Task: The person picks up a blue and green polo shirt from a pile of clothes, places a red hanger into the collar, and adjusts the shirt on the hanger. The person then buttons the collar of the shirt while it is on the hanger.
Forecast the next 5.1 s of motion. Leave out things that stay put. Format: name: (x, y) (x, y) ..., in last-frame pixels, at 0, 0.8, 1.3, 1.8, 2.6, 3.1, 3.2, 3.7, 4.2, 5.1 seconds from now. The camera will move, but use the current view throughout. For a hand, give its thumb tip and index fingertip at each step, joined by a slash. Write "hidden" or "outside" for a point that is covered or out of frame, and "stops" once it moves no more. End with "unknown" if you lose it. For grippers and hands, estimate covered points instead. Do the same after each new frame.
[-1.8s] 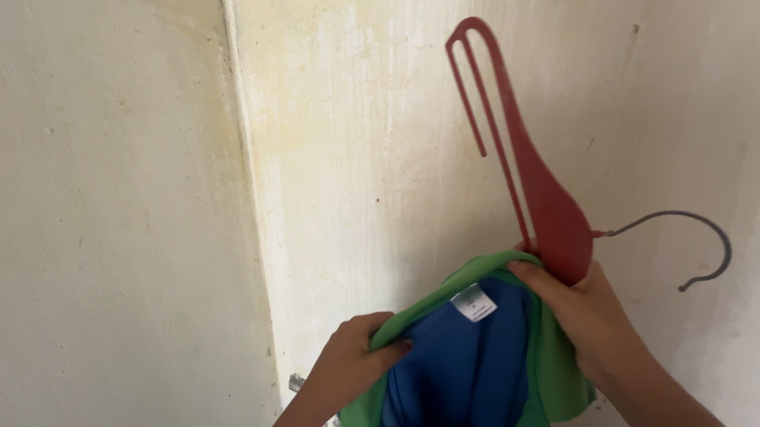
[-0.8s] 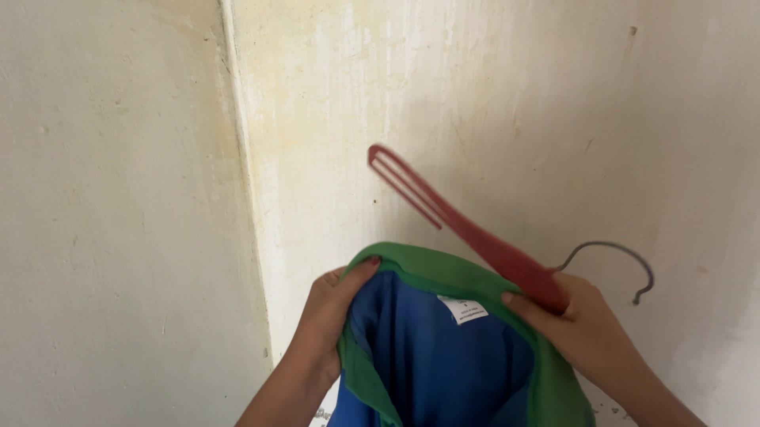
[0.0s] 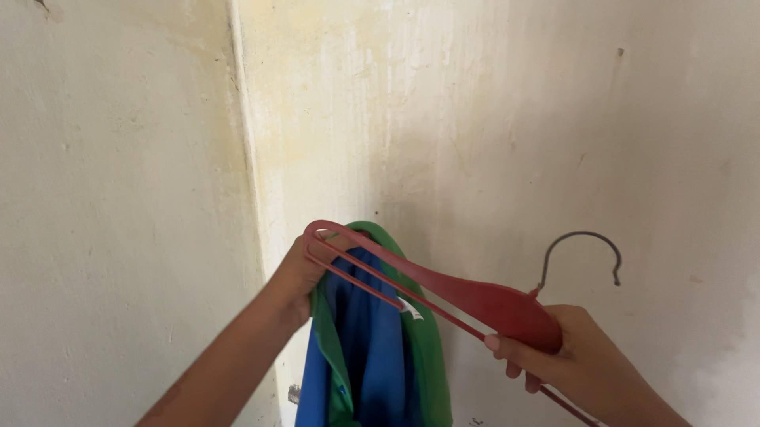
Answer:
blue and green polo shirt: (370, 344) (350, 336) (378, 355) (403, 371) (318, 327) (301, 335) (296, 335) (388, 375) (361, 365) (360, 343)
red hanger: (505, 311) (495, 297) (476, 307) (472, 319) (477, 314) (470, 323) (470, 326) (466, 326) (448, 299) (433, 265)
left hand: (361, 230)/(368, 240) (346, 213)/(342, 205) (383, 243)/(384, 235) (419, 279)/(420, 266) (441, 338)/(434, 284) (435, 328)/(408, 311) (442, 330)/(418, 311) (421, 350)/(396, 324) (391, 319)/(364, 283) (382, 290)/(359, 261)
right hand: (490, 341)/(506, 347) (489, 330)/(504, 335) (474, 341)/(477, 330) (466, 350)/(470, 321) (463, 344)/(480, 319) (451, 351)/(474, 331) (452, 355)/(478, 335) (456, 360)/(475, 343) (575, 284)/(507, 326) (458, 354)/(430, 311)

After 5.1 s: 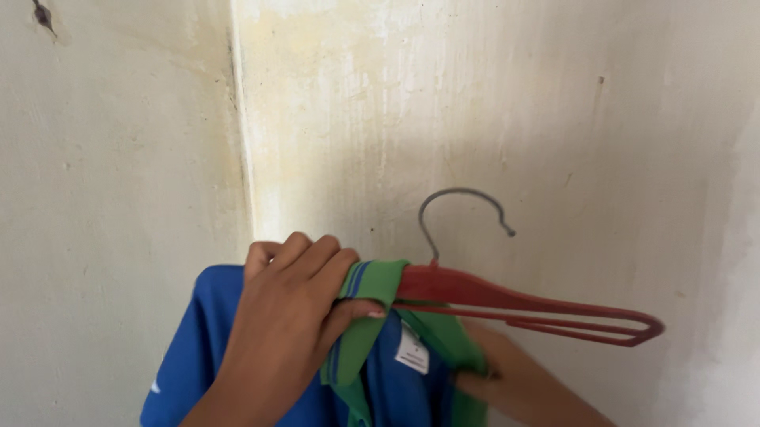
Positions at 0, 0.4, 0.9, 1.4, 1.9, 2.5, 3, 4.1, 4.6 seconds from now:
blue and green polo shirt: (356, 362) (342, 368) (333, 360) (318, 366) (317, 367) (326, 368) (365, 367) (393, 382) (410, 392)
red hanger: (433, 285) (388, 285) (346, 280) (343, 286) (333, 296) (338, 299) (371, 301) (411, 332) (422, 343)
left hand: (381, 307)/(360, 277) (343, 318)/(314, 280) (297, 320)/(278, 289) (295, 308)/(276, 275) (285, 322)/(257, 293) (291, 328)/(265, 298) (331, 338)/(307, 302) (362, 362)/(337, 321) (361, 355)/(348, 334)
right hand: (455, 381)/(429, 335) (476, 305)/(492, 320) (514, 283)/(492, 285) (505, 275)/(501, 287) (525, 330)/(526, 305) (532, 301)/(520, 295) (532, 306)/(511, 282) (465, 354)/(466, 317) (463, 366)/(486, 357)

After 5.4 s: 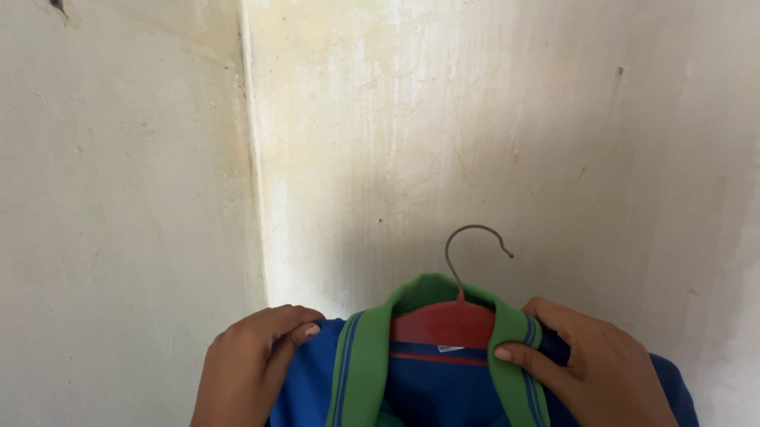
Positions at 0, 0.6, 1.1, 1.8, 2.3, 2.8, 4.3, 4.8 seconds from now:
blue and green polo shirt: (433, 380) (437, 366) (442, 363) (446, 368) (450, 352) (422, 363) (417, 368) (406, 360)
red hanger: (454, 324) (465, 301) (460, 300) (464, 303) (473, 282) (445, 289) (425, 294) (423, 289)
left hand: (314, 321)/(317, 320) (289, 306)/(286, 299) (287, 317)/(296, 301) (275, 314)/(279, 297) (290, 347)/(282, 324) (335, 345)/(322, 302) outside/(392, 409) (413, 418)/(408, 399)
right hand: (498, 346)/(522, 335) (505, 326)/(535, 315) (507, 322)/(532, 310) (508, 318)/(530, 303) (515, 302)/(536, 299) (486, 309)/(511, 309) (465, 302)/(493, 307) (464, 295)/(488, 307)

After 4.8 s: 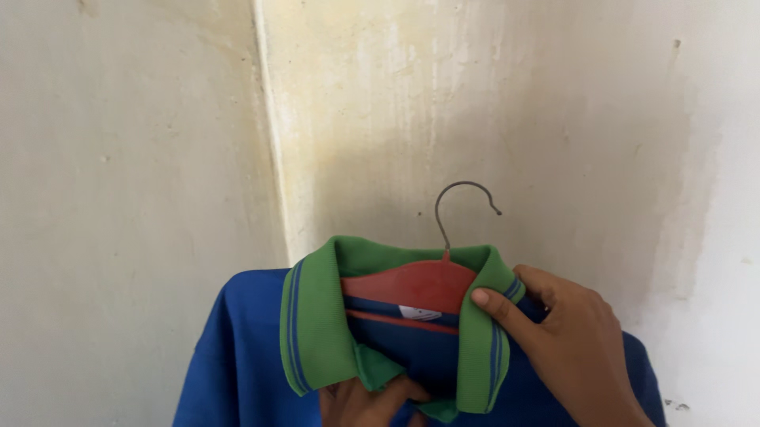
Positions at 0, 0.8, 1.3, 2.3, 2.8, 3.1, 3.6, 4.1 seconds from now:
blue and green polo shirt: (416, 356) (414, 361) (413, 360) (418, 347) (415, 354) (397, 347) (395, 349) (393, 339)
red hanger: (433, 285) (451, 296) (446, 284) (445, 269) (451, 277) (448, 274) (442, 280) (452, 273)
left hand: (421, 413)/(416, 394) outside/(401, 406) (416, 426)/(407, 406) (407, 416)/(394, 405) (387, 415)/(380, 391) (373, 405)/(364, 366) (369, 394)/(360, 360) (372, 381)/(360, 348)
right hand: (476, 292)/(499, 304) (508, 369)/(475, 291) (500, 319)/(478, 277) (496, 318)/(478, 267) (500, 327)/(488, 276) (494, 327)/(486, 278) (488, 326)/(482, 283) (498, 326)/(500, 285)

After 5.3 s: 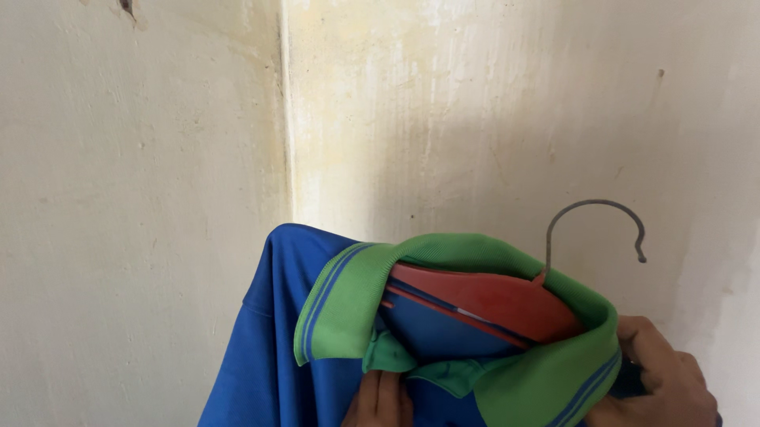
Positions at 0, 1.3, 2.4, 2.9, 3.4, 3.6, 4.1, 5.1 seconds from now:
blue and green polo shirt: (427, 356) (459, 374) (470, 383) (476, 377) (473, 384) (469, 384) (469, 387) (466, 392)
red hanger: (517, 304) (521, 312) (534, 324) (529, 325) (516, 331) (512, 333) (513, 334) (508, 338)
left hand: (397, 384)/(391, 356) (418, 370)/(423, 346) (437, 422)/(439, 406) outside/(458, 404) (432, 421)/(437, 402) outside/(444, 414) outside (443, 423)/(447, 413)
right hand: (568, 379)/(595, 329) (570, 380)/(602, 344) (574, 387)/(610, 361) (574, 393)/(611, 360) (567, 395)/(594, 361) (566, 399)/(596, 367) (565, 402)/(594, 368) (565, 402)/(591, 373)

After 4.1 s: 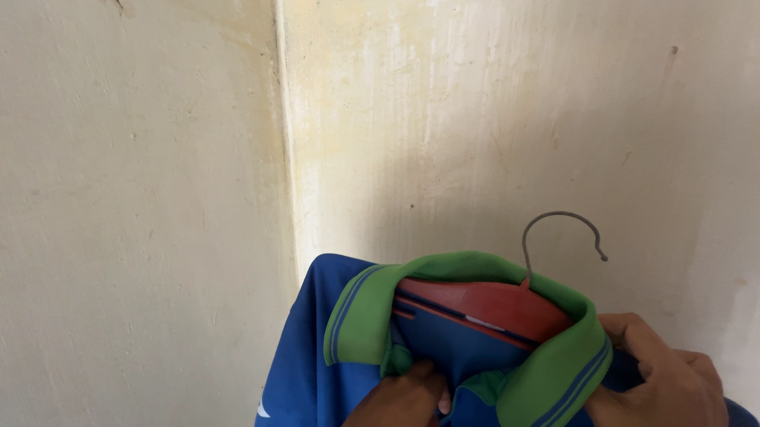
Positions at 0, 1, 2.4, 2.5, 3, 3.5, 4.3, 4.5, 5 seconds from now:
blue and green polo shirt: (469, 362) (467, 366) (478, 348) (484, 346) (480, 331) (480, 323) (397, 326) (393, 329) (402, 327)
red hanger: (511, 306) (505, 310) (535, 286) (538, 278) (527, 252) (528, 243) (480, 260) (477, 264) (483, 272)
left hand: (428, 411)/(438, 405) (447, 397)/(450, 386) (452, 404)/(450, 372) (451, 392)/(450, 376) (462, 400)/(481, 402) (446, 383)/(450, 395) (488, 353)/(505, 335) (490, 352)/(505, 332) (498, 358)/(483, 293)
right hand: (564, 369)/(592, 334) (565, 370)/(589, 339) (585, 347)/(616, 313) (586, 343)/(622, 308) (579, 305)/(609, 267) (577, 298)/(615, 255) (583, 302)/(570, 302) (534, 336)/(558, 322) (523, 356)/(529, 334)

